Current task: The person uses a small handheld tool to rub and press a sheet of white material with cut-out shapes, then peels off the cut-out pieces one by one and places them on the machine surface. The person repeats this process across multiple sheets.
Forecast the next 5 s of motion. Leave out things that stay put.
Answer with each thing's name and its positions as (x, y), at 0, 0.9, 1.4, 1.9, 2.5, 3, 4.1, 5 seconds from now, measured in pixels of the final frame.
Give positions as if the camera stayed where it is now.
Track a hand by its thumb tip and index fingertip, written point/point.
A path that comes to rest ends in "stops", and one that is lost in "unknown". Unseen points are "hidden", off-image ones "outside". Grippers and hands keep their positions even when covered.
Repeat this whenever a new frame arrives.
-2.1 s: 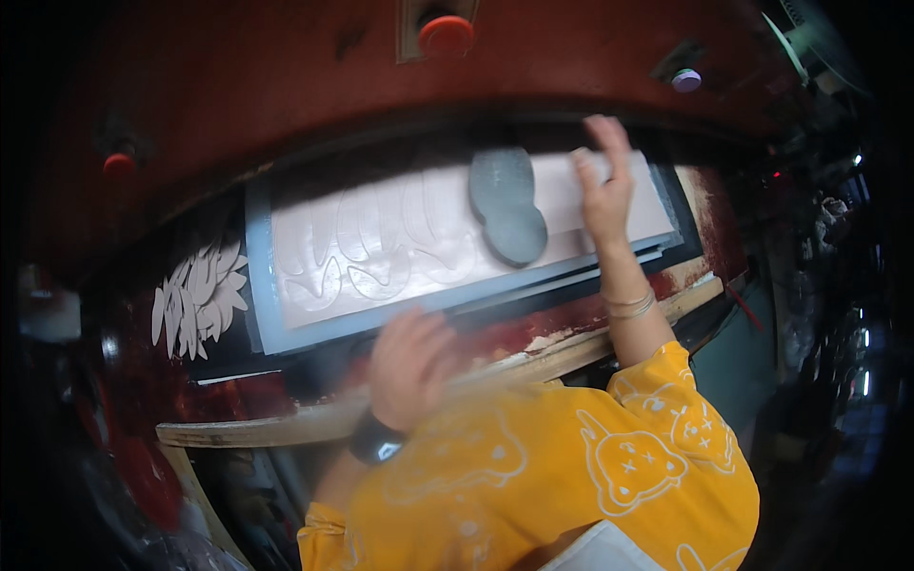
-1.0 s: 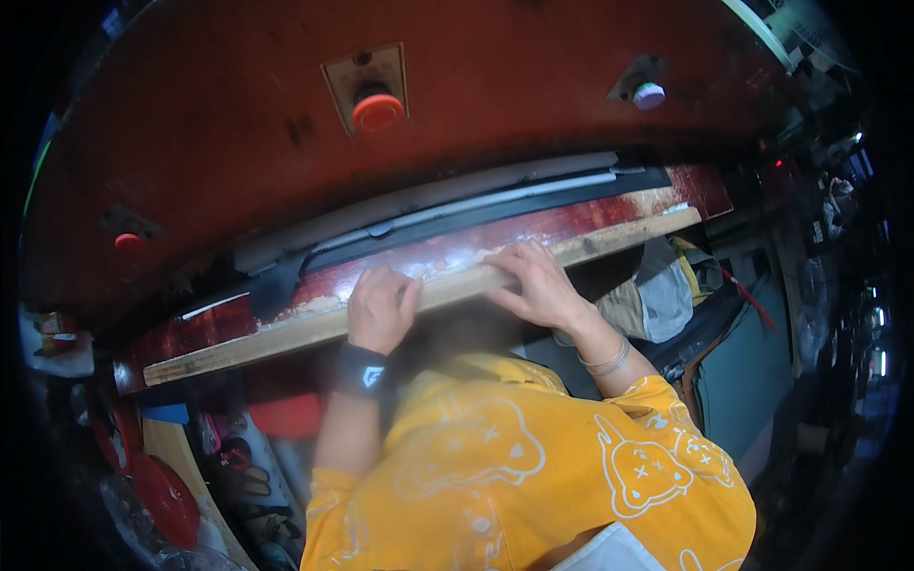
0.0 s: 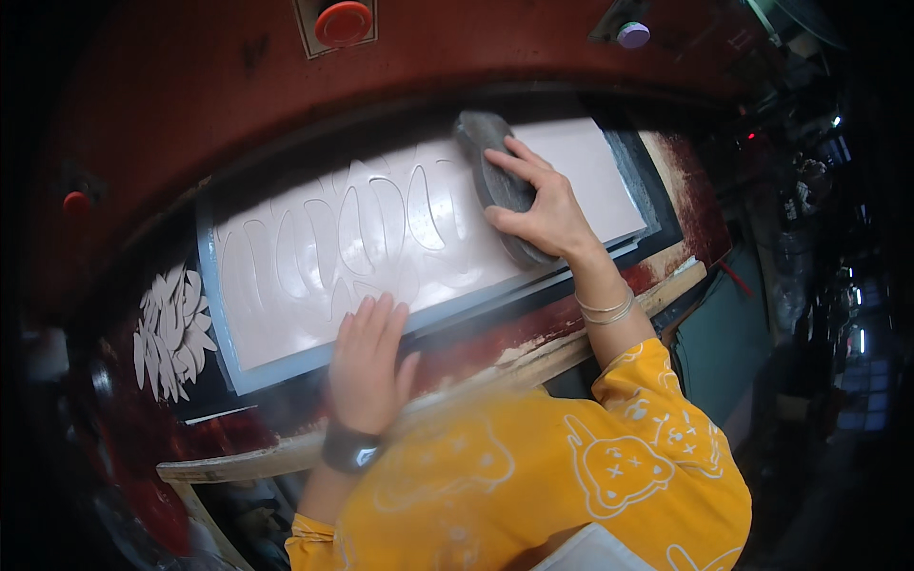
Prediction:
grey sole-shaped cutting die: (500, 186) (513, 231) hidden hidden (503, 181) (536, 172) hidden (513, 104)
red sliding press tray with wooden handle: (464, 350) (476, 344) (478, 345) (487, 349) (491, 339) (491, 339) (364, 349) (473, 231)
right hand: (492, 215)/(487, 156) (701, 110)/(737, 106) (553, 352)/(550, 327) (561, 358)/(557, 330) (501, 215)/(496, 158) (530, 202)/(533, 157) (569, 292)/(561, 279) (518, 120)/(530, 74)

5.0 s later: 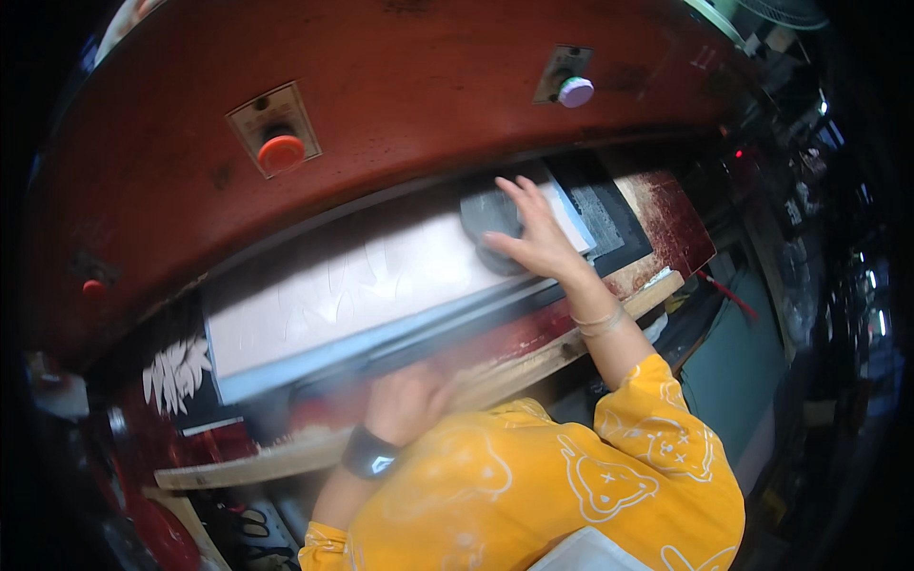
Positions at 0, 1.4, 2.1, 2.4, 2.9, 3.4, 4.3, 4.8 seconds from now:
grey sole-shaped cutting die: (490, 221) (516, 197) hidden hidden hidden (576, 291) (639, 279) (639, 279)
white sheet with cut-out shapes: (386, 271) (386, 271) (386, 271) (386, 271) (386, 271) (386, 271) (409, 339) (398, 331)
red sliding press tray with wooden handle: (457, 357) (472, 354) (485, 348) (486, 344) (512, 319) (511, 385) (524, 430) (524, 430)
left hand: (444, 384)/(436, 382) (407, 335)/(400, 297) (425, 397)/(421, 393) (417, 394)/(408, 396) (405, 381)/(393, 391) (447, 438)/(434, 444) (447, 445)/(460, 429) (592, 359)/(590, 339)
right hand: (493, 241)/(503, 188) (516, 228)/(512, 185) (570, 137)/(642, 107) (579, 281)/(593, 258) (527, 347)/(526, 330) (574, 308)/(581, 278) (627, 351)/(619, 347) (609, 363)/(590, 364)

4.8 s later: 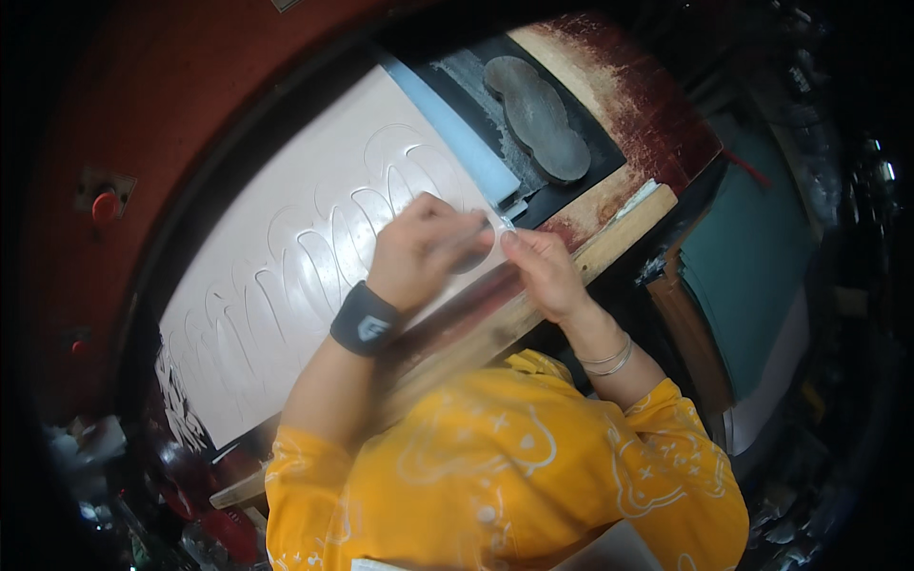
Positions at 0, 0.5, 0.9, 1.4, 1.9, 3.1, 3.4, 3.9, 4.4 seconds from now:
white sheet with cut-out shapes: (328, 250) (337, 254) (369, 244) (366, 231) (387, 224) (382, 227) (382, 234) stops
bunch of white crescent cut-outs: hidden (413, 281) (296, 257) (433, 247) (308, 268) (258, 328) (275, 358) (152, 388) (234, 386)
left hand: (459, 237)/(459, 210) (430, 298)/(416, 242) (302, 241)/(303, 210) (440, 263)/(427, 234) (315, 287)/(322, 263) (247, 323)/(259, 307) (298, 368)/(280, 342) (157, 380)/(158, 357) (241, 391)/(246, 373)
right hand: (505, 237)/(481, 242) (451, 266)/(424, 274) (470, 247)/(447, 246) (474, 248)/(445, 247) (452, 286)/(429, 284) (397, 319)/(382, 320) (355, 357)/(350, 358) (358, 358)/(355, 357) (320, 393)/(312, 389)

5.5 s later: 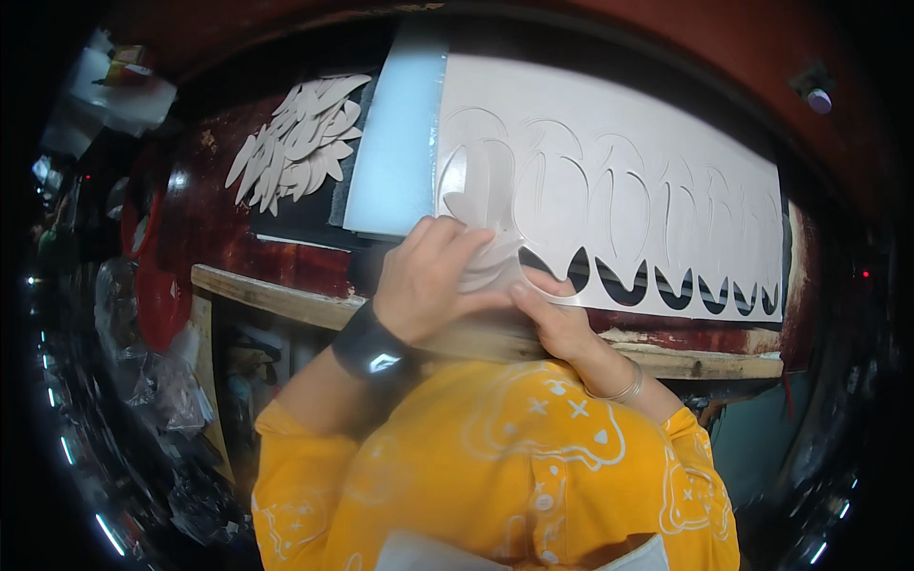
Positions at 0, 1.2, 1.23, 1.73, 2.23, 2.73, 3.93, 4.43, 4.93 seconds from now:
white sheet with cut-out shapes: (621, 193) (646, 189) (648, 186) (642, 186) (633, 190) (636, 200) (632, 206) stops
bunch of white crescent cut-outs: (481, 214) (303, 183) stops
bunch of long and curved white cut-outs: hidden hidden hidden (541, 147) (472, 139) hidden (790, 229) (779, 195) (651, 155)
left hand: (478, 279)/(472, 236) (450, 126)/(489, 128) (448, 124)/(487, 125) (454, 128)/(487, 127) (447, 131)/(482, 131) (452, 124)/(490, 138) (510, 158)/(551, 160) (552, 158)/(582, 147) (582, 155)/(600, 154)
right hand: (509, 293)/(486, 280) (509, 114)/(497, 87) (493, 87)/(492, 56) (527, 149)/(533, 146) (481, 145)/(496, 144) (465, 372)/(455, 350) (797, 223)/(784, 172) (815, 173)/(787, 165) (637, 135)/(633, 126)

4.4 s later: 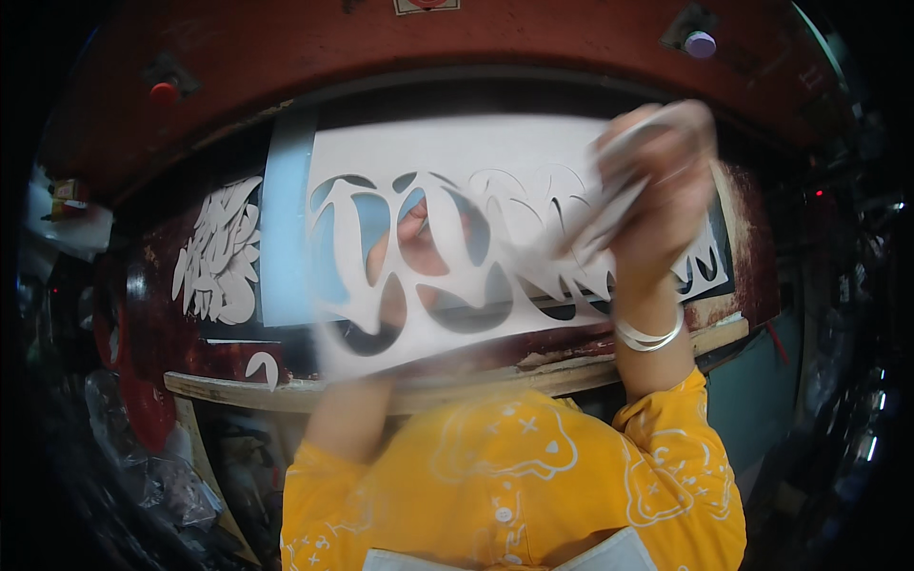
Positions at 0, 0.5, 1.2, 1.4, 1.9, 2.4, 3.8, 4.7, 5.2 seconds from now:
white sheet with cut-out shapes: (507, 236) (519, 235) (524, 231) (527, 237) (526, 234) (521, 230) (536, 232) (533, 221) (530, 162)
bunch of long and curved white cut-outs: (621, 193) (521, 177) (650, 208) (625, 181) (707, 138) (557, 169) (699, 188) (659, 160) (728, 196)
left hand: (414, 220)/(442, 198) (451, 202)/(471, 194) (425, 188)/(486, 189) (425, 187)/(501, 192) (444, 211)/(487, 192) (472, 187)/(484, 177) (518, 202)/(547, 198) (534, 171)/(557, 191) (542, 174)/(560, 169)
right hand: (659, 149)/(632, 150) (499, 165)/(499, 154) (695, 196)/(649, 187) (627, 122)/(605, 132) (743, 104)/(703, 83) (534, 147)/(540, 136) (745, 167)/(696, 157) (670, 112)/(648, 122) (785, 167)/(758, 152)

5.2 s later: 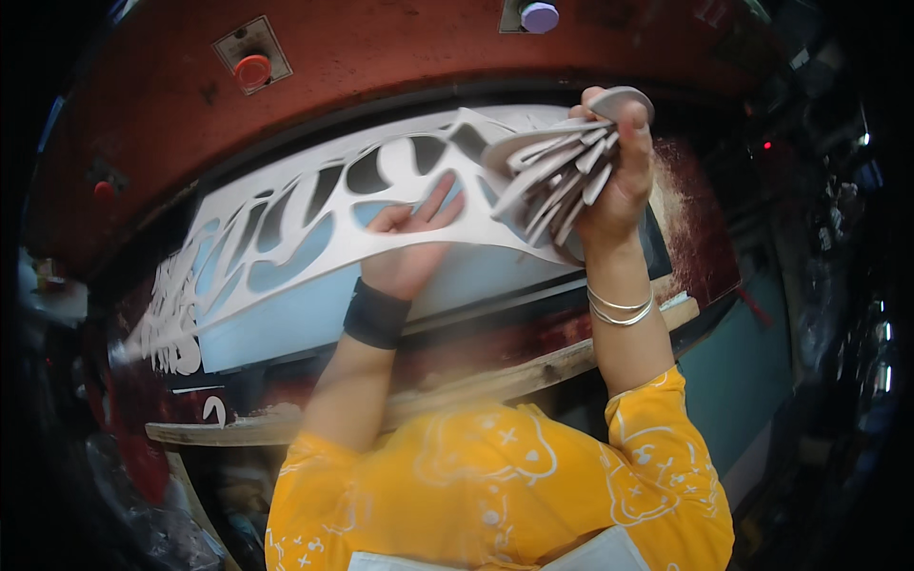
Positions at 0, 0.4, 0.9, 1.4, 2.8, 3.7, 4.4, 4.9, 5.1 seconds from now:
white sheet with cut-out shapes: (386, 193) (411, 245) (413, 252) (409, 260) (400, 257) (403, 255) (388, 259) (372, 262) (361, 264)
bunch of long and curved white cut-outs: (560, 168) (409, 369) (406, 464) hidden (596, 233) (668, 362) (544, 254) (487, 206) (548, 132)
left hand: (400, 202)/(418, 191) (431, 218)/(450, 214) (436, 211)/(452, 212) (487, 210)/(489, 210) (391, 209)/(411, 239) (418, 193)/(446, 216) (402, 187)/(476, 206) (396, 200)/(462, 204) (395, 210)/(460, 214)
right hand: (632, 107)/(591, 103) (411, 363)/(421, 342) (419, 451)/(439, 430) (369, 476)/(386, 457) (613, 200)/(586, 190) (628, 405)/(696, 340) (542, 246)/(538, 233) (463, 178)/(468, 172) (554, 88)/(541, 90)

